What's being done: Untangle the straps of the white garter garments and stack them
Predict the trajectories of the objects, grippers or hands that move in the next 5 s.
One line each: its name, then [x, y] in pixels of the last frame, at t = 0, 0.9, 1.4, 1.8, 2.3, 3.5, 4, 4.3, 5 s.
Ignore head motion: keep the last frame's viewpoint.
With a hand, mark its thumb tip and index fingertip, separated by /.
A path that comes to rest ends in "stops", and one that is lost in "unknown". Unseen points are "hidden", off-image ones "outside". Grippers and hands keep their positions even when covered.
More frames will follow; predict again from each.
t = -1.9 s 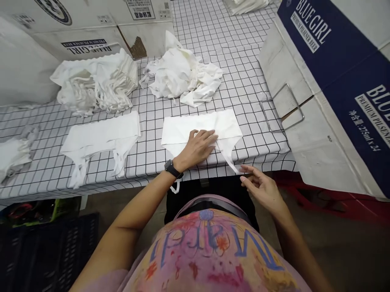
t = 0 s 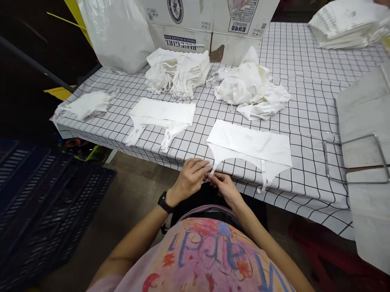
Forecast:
left hand: [203, 173]/[212, 169] [201, 166]/[219, 162] [203, 168]/[221, 163] [202, 168]/[220, 163] [202, 169]/[220, 162] [227, 173]/[227, 175] [227, 165]/[229, 166] [227, 151]/[230, 149] [230, 143]/[229, 145]
right hand: [206, 174]/[206, 180] [252, 232]/[249, 246] [289, 253]/[277, 251] [224, 183]/[221, 178] [235, 208]/[229, 206] [225, 178]/[221, 181] [235, 163]/[234, 165] [234, 155]/[236, 160] [231, 143]/[233, 151]

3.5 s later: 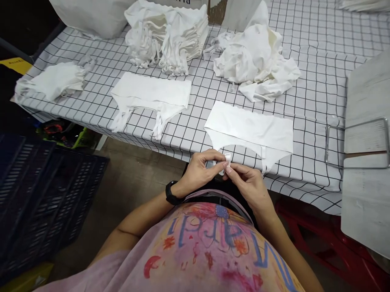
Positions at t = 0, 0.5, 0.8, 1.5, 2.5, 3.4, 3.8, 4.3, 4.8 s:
white garter garment: [249, 133] [249, 129] [251, 128] [250, 125] [248, 123] [247, 122] [249, 125] [248, 129] [250, 129]
left hand: [228, 162]/[228, 164] [228, 153]/[229, 154] [227, 137]/[230, 135] [231, 128]/[229, 131] [231, 127]/[228, 132] [230, 128]/[223, 136] [227, 126]/[226, 132] [215, 130]/[219, 125] [224, 147]/[232, 134]
right hand: [225, 167]/[220, 170] [236, 151]/[234, 153] [236, 142]/[236, 147] [232, 129]/[234, 138] [233, 127]/[236, 134] [227, 129]/[231, 135] [229, 132]/[227, 141] [276, 152]/[280, 139] [273, 160]/[272, 148]

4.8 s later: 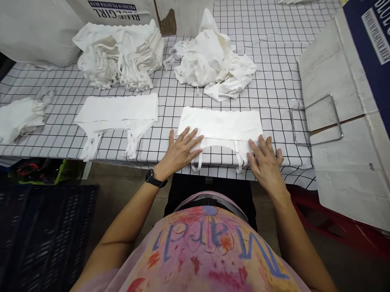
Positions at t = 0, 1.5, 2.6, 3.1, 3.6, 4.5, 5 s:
white garter garment: [221, 129] [220, 131] [221, 131] [225, 127] [102, 204] [129, 115] [129, 116]
left hand: [201, 151]/[205, 137] [194, 179]/[196, 181] [187, 113]/[185, 111] [174, 104]/[173, 101] outside [84, 100]/[83, 95] [88, 100]/[83, 93]
right hand: [248, 154]/[245, 141] [246, 187]/[246, 187] [257, 114]/[259, 115] [279, 109]/[281, 104] [188, 155]/[192, 146] [148, 97]/[152, 101] [152, 98]/[152, 101]

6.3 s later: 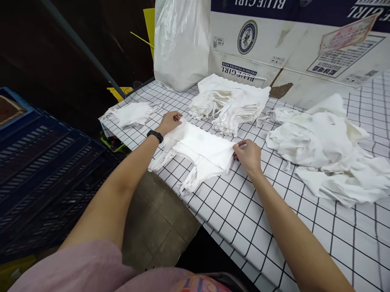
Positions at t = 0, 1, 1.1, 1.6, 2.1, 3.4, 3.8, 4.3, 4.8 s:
white garter garment: [203, 148] [196, 144] stops
white garter garment: [347, 182] [347, 182] [347, 182] [334, 176] [338, 184] [381, 230] [369, 238] [299, 234] [330, 289]
left hand: [181, 124]/[182, 118] [214, 168]/[217, 165] [215, 171]/[218, 168] [301, 212]/[303, 210] [340, 199]/[338, 202] outside [333, 222]/[335, 223] [283, 247]/[284, 242] outside
right hand: [236, 147]/[235, 146] [232, 156]/[231, 151] [237, 164]/[235, 161] [344, 196]/[341, 190] [355, 206]/[356, 203] outside outside outside/[342, 280] outside

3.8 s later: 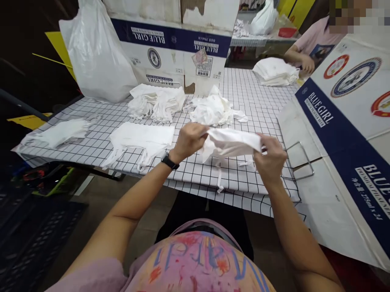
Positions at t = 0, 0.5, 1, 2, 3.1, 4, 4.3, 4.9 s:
white garter garment: [232, 142] [218, 159] [220, 167] [229, 171] [229, 164] [225, 150] [243, 132] [217, 163]
left hand: [204, 135]/[206, 136] [203, 165]/[206, 165] [214, 148]/[207, 159] [208, 142]/[209, 140] [198, 140]/[203, 135] unknown
right hand: [257, 148]/[253, 136] [230, 174]/[227, 164] [236, 154]/[236, 164] [251, 145]/[248, 148] [272, 140]/[267, 144] [249, 131]/[246, 129] [271, 115]/[266, 111] [236, 163]/[234, 166]

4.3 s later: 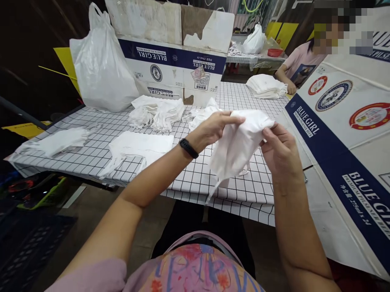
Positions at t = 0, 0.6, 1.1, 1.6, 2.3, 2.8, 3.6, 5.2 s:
white garter garment: [240, 143] [216, 172] [215, 171] [211, 161] [208, 136] [217, 110] [216, 120] [228, 127]
left hand: [251, 120]/[244, 122] [197, 172]/[197, 167] [193, 164]/[192, 164] [177, 144]/[178, 143] [156, 119]/[156, 120] [134, 70]/[137, 63] [127, 66]/[131, 63] [159, 90]/[170, 85]
right hand: [263, 128]/[259, 125] [234, 172]/[232, 175] [228, 156]/[229, 159] [237, 155]/[242, 161] [253, 130]/[248, 131] [308, 88]/[322, 71] [311, 103]/[305, 106] [278, 114]/[287, 104]

